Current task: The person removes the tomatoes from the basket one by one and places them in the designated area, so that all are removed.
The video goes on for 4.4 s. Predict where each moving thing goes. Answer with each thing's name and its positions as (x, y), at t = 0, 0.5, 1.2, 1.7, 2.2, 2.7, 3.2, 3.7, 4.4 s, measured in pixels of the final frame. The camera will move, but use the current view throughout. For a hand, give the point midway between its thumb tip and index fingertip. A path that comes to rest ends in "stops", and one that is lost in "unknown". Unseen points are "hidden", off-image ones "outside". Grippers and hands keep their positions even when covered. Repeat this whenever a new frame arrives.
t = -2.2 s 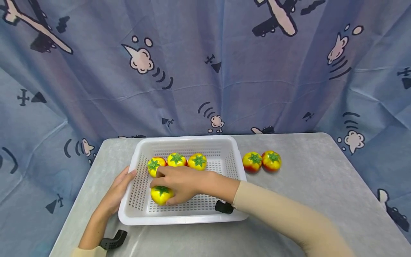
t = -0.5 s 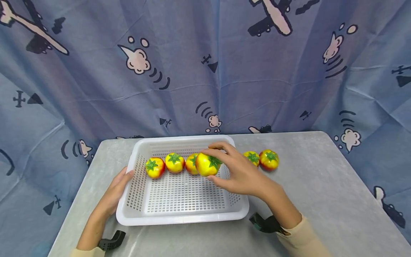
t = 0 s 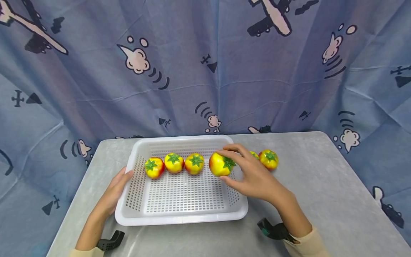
yellow-red tomato: (221, 164) (233, 162) (262, 152) (276, 149) (284, 150) (288, 152) (290, 154) (290, 157) (289, 159)
right hand: (225, 165) (237, 163) (266, 153) (280, 150) (288, 149) (293, 151) (295, 152) (293, 156) (293, 156)

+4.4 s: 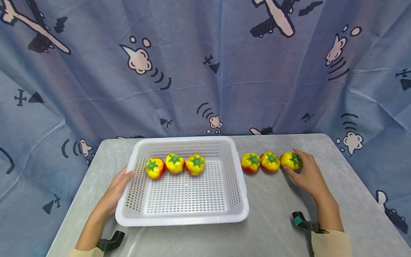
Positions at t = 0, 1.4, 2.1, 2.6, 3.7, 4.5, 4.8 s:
right hand: (295, 158) (297, 156) (297, 154) (293, 153) (266, 150) (241, 147) (230, 147)

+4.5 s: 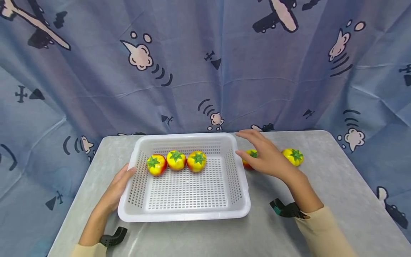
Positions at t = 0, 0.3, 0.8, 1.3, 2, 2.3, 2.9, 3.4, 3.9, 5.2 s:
yellow-red tomato: (196, 161) (196, 161) (196, 161) (196, 161) (195, 163) (196, 164) (195, 165) (196, 165) (195, 165) (211, 167)
right hand: (243, 144) (232, 144) (213, 148) (204, 156) (198, 162) (198, 164) (198, 165) (198, 164) (198, 165) (214, 169)

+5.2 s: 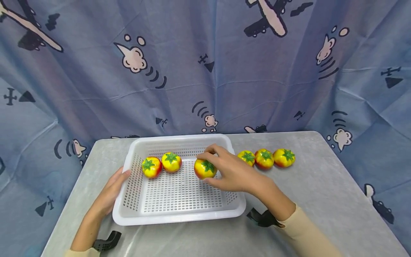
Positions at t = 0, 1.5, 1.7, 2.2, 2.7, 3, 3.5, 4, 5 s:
yellow-red tomato: (205, 168) (249, 169) (253, 172) (254, 175) (252, 178) stops
right hand: (208, 170) (250, 169) (255, 171) (256, 174) (255, 177) (253, 177) (253, 178) (254, 177) (259, 175)

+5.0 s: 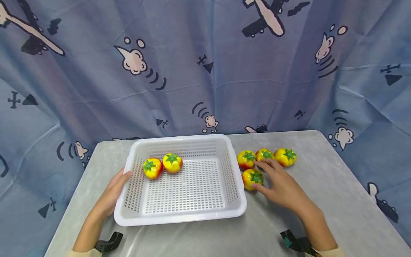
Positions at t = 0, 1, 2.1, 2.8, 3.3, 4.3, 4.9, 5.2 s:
right hand: (260, 174) (247, 162) (210, 154) (190, 155) (177, 156) (175, 159) (175, 162) (175, 162)

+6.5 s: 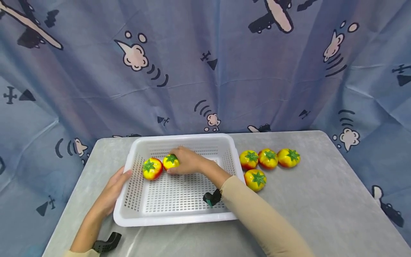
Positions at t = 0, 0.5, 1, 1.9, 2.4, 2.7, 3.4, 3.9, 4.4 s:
yellow-red tomato: (171, 163) (171, 163) (171, 163) (172, 163) (174, 166) (179, 163) (186, 163) (198, 162) (212, 161)
right hand: (175, 163) (175, 163) (175, 163) (175, 164) (179, 166) (182, 165) (189, 164) (200, 164) (214, 162)

